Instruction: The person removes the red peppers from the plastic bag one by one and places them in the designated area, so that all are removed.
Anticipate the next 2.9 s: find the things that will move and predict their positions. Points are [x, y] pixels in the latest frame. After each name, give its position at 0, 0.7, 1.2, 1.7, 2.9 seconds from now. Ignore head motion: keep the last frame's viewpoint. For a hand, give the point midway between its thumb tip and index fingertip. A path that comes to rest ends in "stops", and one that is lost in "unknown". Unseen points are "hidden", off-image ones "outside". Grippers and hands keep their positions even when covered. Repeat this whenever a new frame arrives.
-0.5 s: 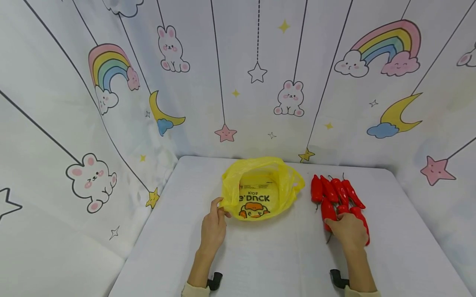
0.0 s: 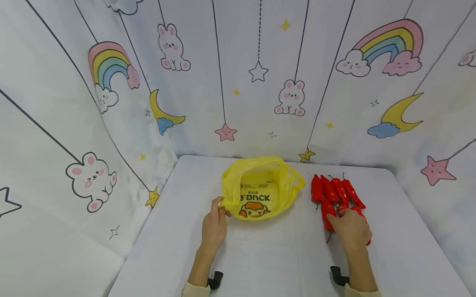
right hand: [337, 219] [323, 196] [301, 187] [291, 183] [270, 177]

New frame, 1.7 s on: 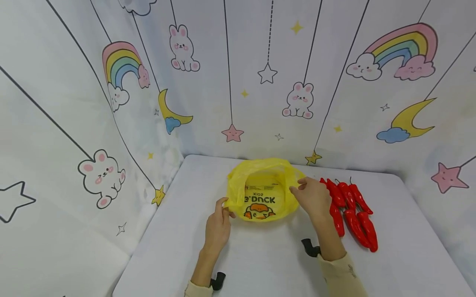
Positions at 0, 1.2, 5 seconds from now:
right hand: [298, 186] [276, 179] [250, 184]

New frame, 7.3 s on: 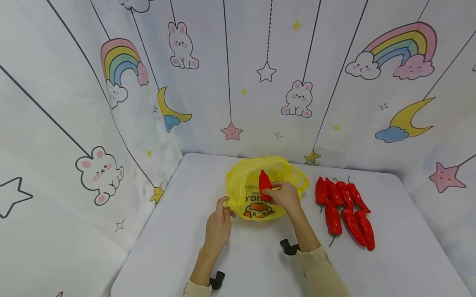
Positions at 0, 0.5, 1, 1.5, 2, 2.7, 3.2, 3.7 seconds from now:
red pepper: [266, 186] [272, 191] [279, 196] [288, 199] [301, 205] [321, 218] [329, 220] [328, 220]
right hand: [269, 188] [276, 195] [283, 199] [292, 203] [306, 210] [327, 224] [335, 228] [335, 228]

